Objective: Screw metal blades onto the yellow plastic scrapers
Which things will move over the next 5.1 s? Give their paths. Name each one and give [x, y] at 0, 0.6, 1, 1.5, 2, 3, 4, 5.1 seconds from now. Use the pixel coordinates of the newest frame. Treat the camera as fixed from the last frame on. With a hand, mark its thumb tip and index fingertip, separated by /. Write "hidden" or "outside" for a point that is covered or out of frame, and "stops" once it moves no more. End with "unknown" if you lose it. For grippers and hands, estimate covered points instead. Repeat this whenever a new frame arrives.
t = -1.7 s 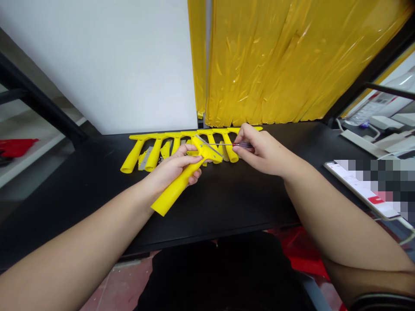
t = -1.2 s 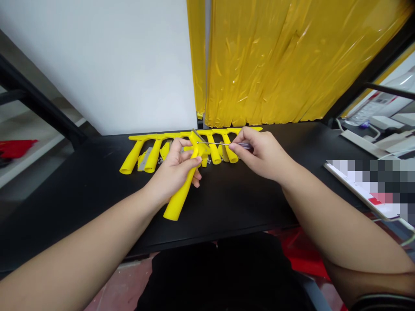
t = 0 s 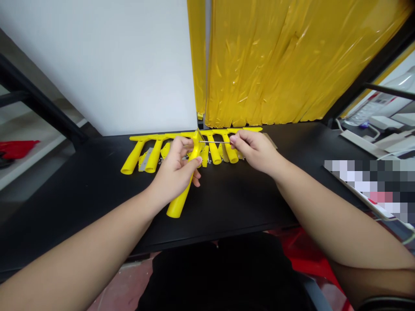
yellow scraper with fitted blade: [187, 175] [186, 175] [186, 175] [184, 170] [180, 164] [189, 159] [282, 132] [282, 137]
small screwdriver: [230, 143] [225, 147] [226, 145] [225, 145] [224, 148] [213, 161] [282, 129] [280, 129]
left hand: [205, 159]/[192, 148] [206, 158]/[191, 147] [205, 159]/[191, 146] [201, 155]/[190, 141] [197, 159]/[195, 141] [195, 147]/[168, 118] [195, 160]/[189, 143] [196, 164]/[195, 153]
right hand: [227, 141]/[235, 150] [222, 146]/[232, 152] [225, 142]/[233, 153] [222, 149]/[229, 157] [222, 147]/[228, 157] [204, 174]/[211, 167] [275, 133]/[279, 138] [269, 135]/[273, 135]

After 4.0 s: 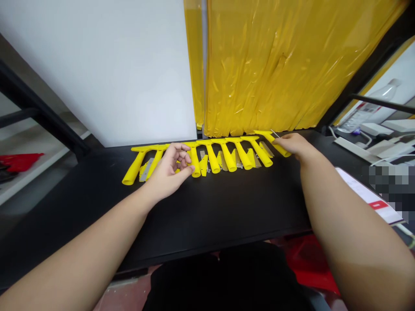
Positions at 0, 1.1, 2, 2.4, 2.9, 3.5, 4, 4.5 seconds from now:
small screwdriver: [279, 136] [277, 137] [270, 140] [265, 142] [268, 136] [216, 175] [293, 125] [291, 146]
yellow plastic scraper handle: [259, 150] [259, 150] [259, 150] [261, 152] [263, 147] [207, 177] [191, 204] [187, 205]
left hand: [196, 169]/[190, 152] [196, 173]/[195, 162] [197, 174]/[196, 167] [198, 174]/[196, 167] [198, 175]/[198, 168] [205, 169]/[206, 171] [210, 193]/[188, 191] [208, 196]/[185, 193]
right hand: [272, 141]/[277, 145] [267, 142]/[271, 142] [261, 145]/[267, 145] [256, 151]/[262, 146] [257, 143]/[262, 140] [211, 188]/[218, 179] [293, 134]/[287, 135] [286, 141]/[284, 139]

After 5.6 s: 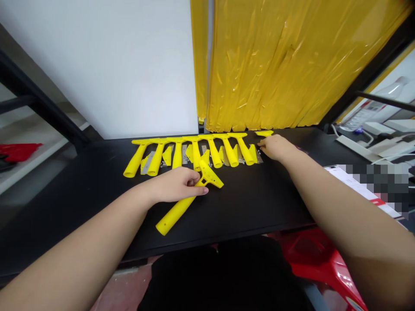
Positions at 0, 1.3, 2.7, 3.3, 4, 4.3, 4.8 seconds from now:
yellow scraper with fitted blade: [268, 136] [268, 136] [276, 142] stops
yellow plastic scraper handle: [188, 198] [181, 200] stops
metal scraper blade: [263, 149] [225, 177] [237, 182] [237, 182] [233, 181] [232, 182] [236, 181]
yellow triangular clamp plate: hidden [227, 182] [235, 187] [235, 187] [233, 184] [233, 184] [236, 184]
left hand: [209, 192]/[187, 188] [203, 200]/[185, 192] stops
right hand: [262, 147]/[257, 146] [229, 189]/[220, 185] [274, 149]/[275, 139] [270, 144]/[269, 143] [245, 190]/[242, 192] [246, 188]/[242, 189] [252, 185]/[246, 185]

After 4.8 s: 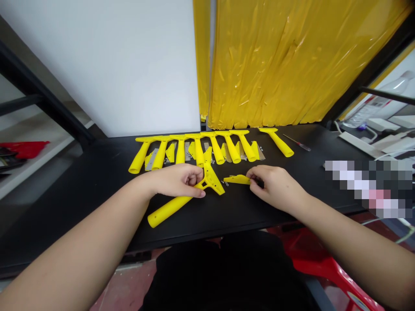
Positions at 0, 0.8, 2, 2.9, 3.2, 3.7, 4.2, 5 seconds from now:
yellow plastic scraper handle: [184, 197] [183, 196] [183, 198] [184, 197] [186, 189] [192, 181] stops
metal scraper blade: [239, 177] [239, 175] [243, 176] [241, 166] [235, 152] [233, 157] [233, 149] [236, 152]
yellow triangular clamp plate: [239, 180] [241, 177] [271, 182] stops
left hand: [205, 196]/[194, 187] [204, 196]/[193, 186] [203, 198]/[193, 188] [204, 197]/[194, 187] [207, 189]/[197, 183] [210, 186]/[205, 181] [212, 184]/[205, 179] [213, 184]/[205, 180]
right hand: [254, 181]/[248, 181] [255, 175]/[251, 177] [260, 178]/[256, 176] [250, 169]/[248, 171] [236, 159]/[241, 157] [233, 165]/[236, 157] [231, 152]/[234, 150] [233, 148]/[236, 148]

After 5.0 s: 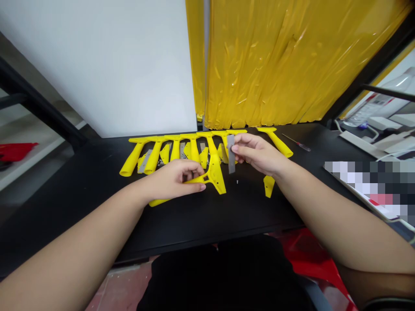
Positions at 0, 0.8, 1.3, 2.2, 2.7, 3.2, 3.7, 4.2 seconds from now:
metal scraper blade: [231, 154] [224, 170] [222, 173] [225, 173] [222, 173] [221, 173] [220, 171] [221, 177]
yellow triangular clamp plate: [268, 185] [268, 185] [268, 185] [268, 185] [268, 185] [269, 183] [243, 166] [223, 163]
left hand: [207, 188]/[200, 184] [208, 186]/[200, 182] [209, 188]/[202, 183] [206, 184]/[220, 176] [202, 186]/[220, 180] [201, 184]/[219, 178] [202, 183]/[217, 174] [201, 185]/[212, 168]
right hand: [229, 150]/[232, 149] [222, 173]/[227, 165] [218, 176]/[219, 162] [216, 172]/[222, 168] [235, 160]/[241, 160] [272, 187]/[267, 181] [246, 164]/[235, 150] [224, 166]/[228, 155]

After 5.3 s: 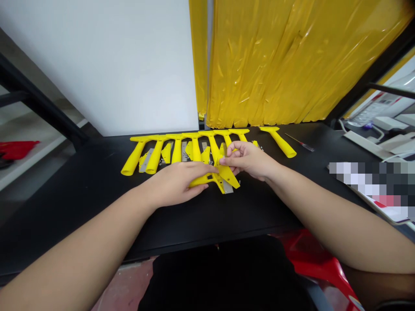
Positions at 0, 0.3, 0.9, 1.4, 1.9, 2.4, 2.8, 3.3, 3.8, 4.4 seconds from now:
yellow plastic scraper handle: [193, 183] [192, 183] [192, 182] [192, 182] [195, 180] [195, 180] [195, 181] [196, 177] [192, 164] [192, 163]
metal scraper blade: [226, 181] [226, 181] [227, 172] [226, 171] [228, 170] [227, 171] [228, 173] [228, 171] [220, 162] [219, 162]
yellow triangular clamp plate: [226, 171] [224, 171] [220, 172] [220, 171] [223, 170] [223, 172] [224, 172] [224, 170] [217, 162] [214, 163]
left hand: [206, 185]/[216, 175] [206, 184]/[217, 173] [204, 182]/[214, 176] [204, 181]/[216, 173] [205, 181]/[218, 177] [205, 181]/[216, 180] [206, 182]/[217, 181] [205, 181]/[219, 180] [199, 174]/[209, 171] [197, 173]/[209, 170]
right hand: [216, 165]/[229, 156] [215, 166]/[229, 157] [217, 173]/[222, 164] [217, 175]/[220, 172] [222, 178]/[220, 172] [219, 177]/[221, 173] [220, 180]/[221, 174] [217, 175]/[224, 172] [230, 179]/[229, 182] [228, 191]/[224, 193]

